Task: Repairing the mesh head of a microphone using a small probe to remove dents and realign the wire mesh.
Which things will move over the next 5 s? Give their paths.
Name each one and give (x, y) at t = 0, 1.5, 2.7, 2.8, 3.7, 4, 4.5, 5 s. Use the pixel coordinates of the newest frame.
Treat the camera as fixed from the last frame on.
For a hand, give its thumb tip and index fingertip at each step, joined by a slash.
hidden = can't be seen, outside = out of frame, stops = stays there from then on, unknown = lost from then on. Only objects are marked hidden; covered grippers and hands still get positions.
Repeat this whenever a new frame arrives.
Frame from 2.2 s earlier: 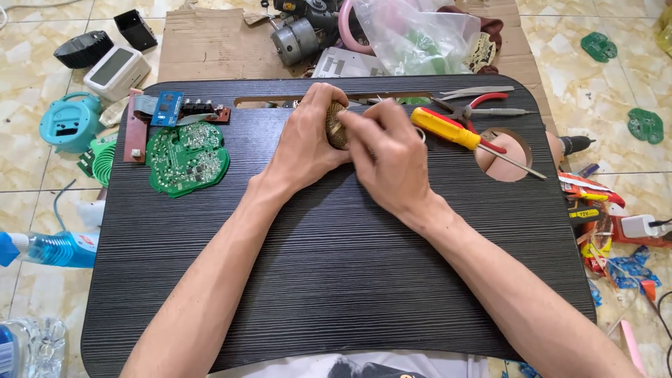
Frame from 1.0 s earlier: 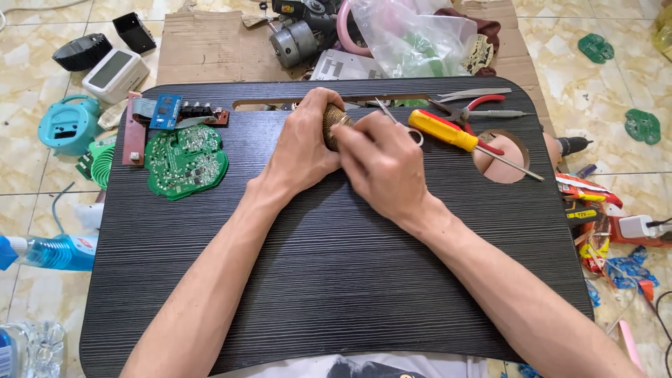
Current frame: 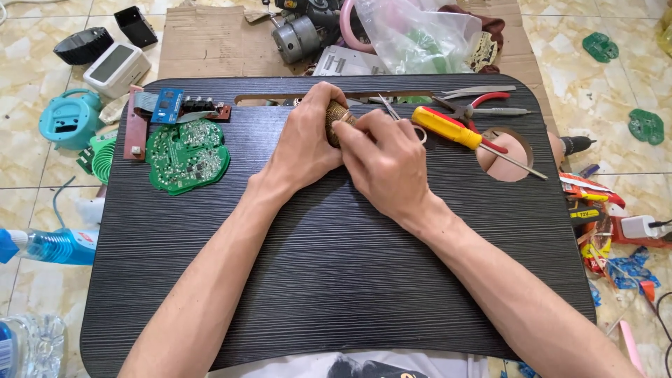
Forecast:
right hand: (343, 136)/(334, 124) (352, 131)/(341, 119) (347, 129)/(335, 119) (354, 124)/(343, 113) (345, 135)/(335, 126) (353, 128)/(342, 117) (347, 136)/(335, 125) (360, 125)/(349, 111)

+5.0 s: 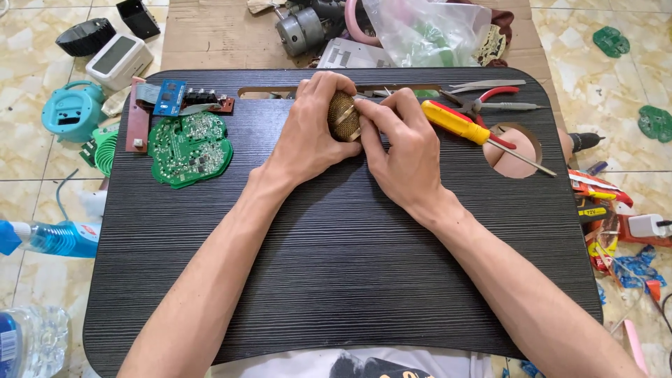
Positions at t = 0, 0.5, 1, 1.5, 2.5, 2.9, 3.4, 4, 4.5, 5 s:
right hand: (364, 118)/(353, 103) (357, 122)/(349, 111) (350, 127)/(344, 118) (353, 128)/(345, 119) (361, 121)/(349, 111) (361, 121)/(349, 112) (355, 125)/(341, 114) (366, 120)/(353, 107) stops

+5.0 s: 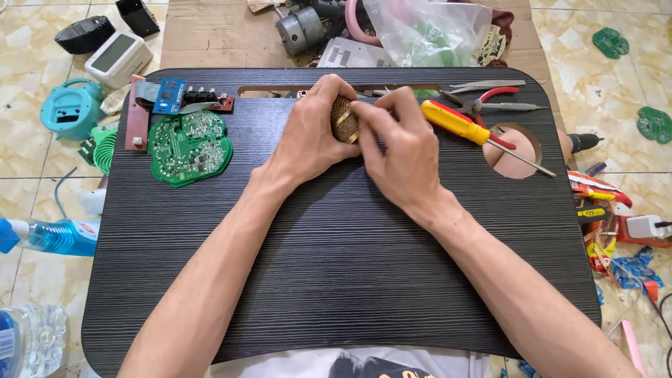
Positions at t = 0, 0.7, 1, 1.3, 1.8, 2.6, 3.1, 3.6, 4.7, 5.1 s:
right hand: (363, 118)/(350, 106) (353, 129)/(340, 118) (360, 123)/(345, 112) (367, 118)/(354, 108) (358, 123)/(345, 112) (361, 119)/(353, 108) (353, 126)/(343, 117) (351, 131)/(339, 122) (352, 130)/(340, 123) (360, 124)/(348, 115)

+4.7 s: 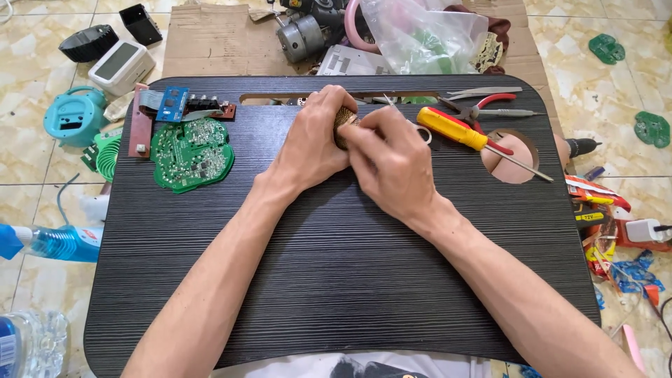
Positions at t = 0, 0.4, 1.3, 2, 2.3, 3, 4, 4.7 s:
gold mesh microphone head: (345, 124) (346, 128) (343, 127) (345, 123) (344, 125) (345, 128) (337, 100) (339, 109)
left hand: (357, 140)/(355, 111) (364, 144)/(354, 111) (363, 146)/(354, 111) (363, 139)/(354, 111) (360, 142)/(354, 111) (364, 145)/(355, 111) (357, 131)/(344, 68) (333, 114)/(345, 70)
right hand: (352, 135)/(340, 129) (359, 129)/(348, 121) (355, 134)/(344, 124) (350, 140)/(337, 131) (355, 134)/(342, 124) (361, 129)/(349, 119) (377, 121)/(366, 110) (374, 123)/(369, 111)

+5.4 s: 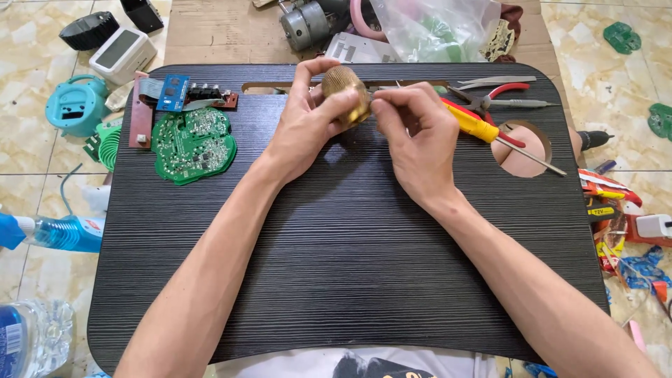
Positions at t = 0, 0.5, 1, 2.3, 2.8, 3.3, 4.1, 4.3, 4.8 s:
gold mesh microphone head: (345, 96) (344, 96) (345, 95) (340, 97) (333, 91) (324, 87) (307, 90) (311, 90) (314, 92)
yellow foam insert: hidden (350, 99) hidden (362, 104) (366, 99) (369, 89) (358, 84) (355, 82) (349, 87)
left hand: (350, 98)/(336, 62) (329, 68)/(345, 87) (347, 83)/(350, 61) (345, 82)/(344, 67) (334, 75)/(331, 65) (321, 71)/(318, 60) (283, 59)/(315, 63) (285, 59)/(319, 63) (289, 63)/(313, 65)
right hand: (375, 107)/(374, 101) (371, 112)/(371, 103) (359, 125)/(351, 115) (361, 126)/(359, 105) (375, 109)/(370, 106) (386, 102)/(384, 99) (363, 106)/(363, 92) (359, 103)/(358, 85) (353, 106)/(351, 103)

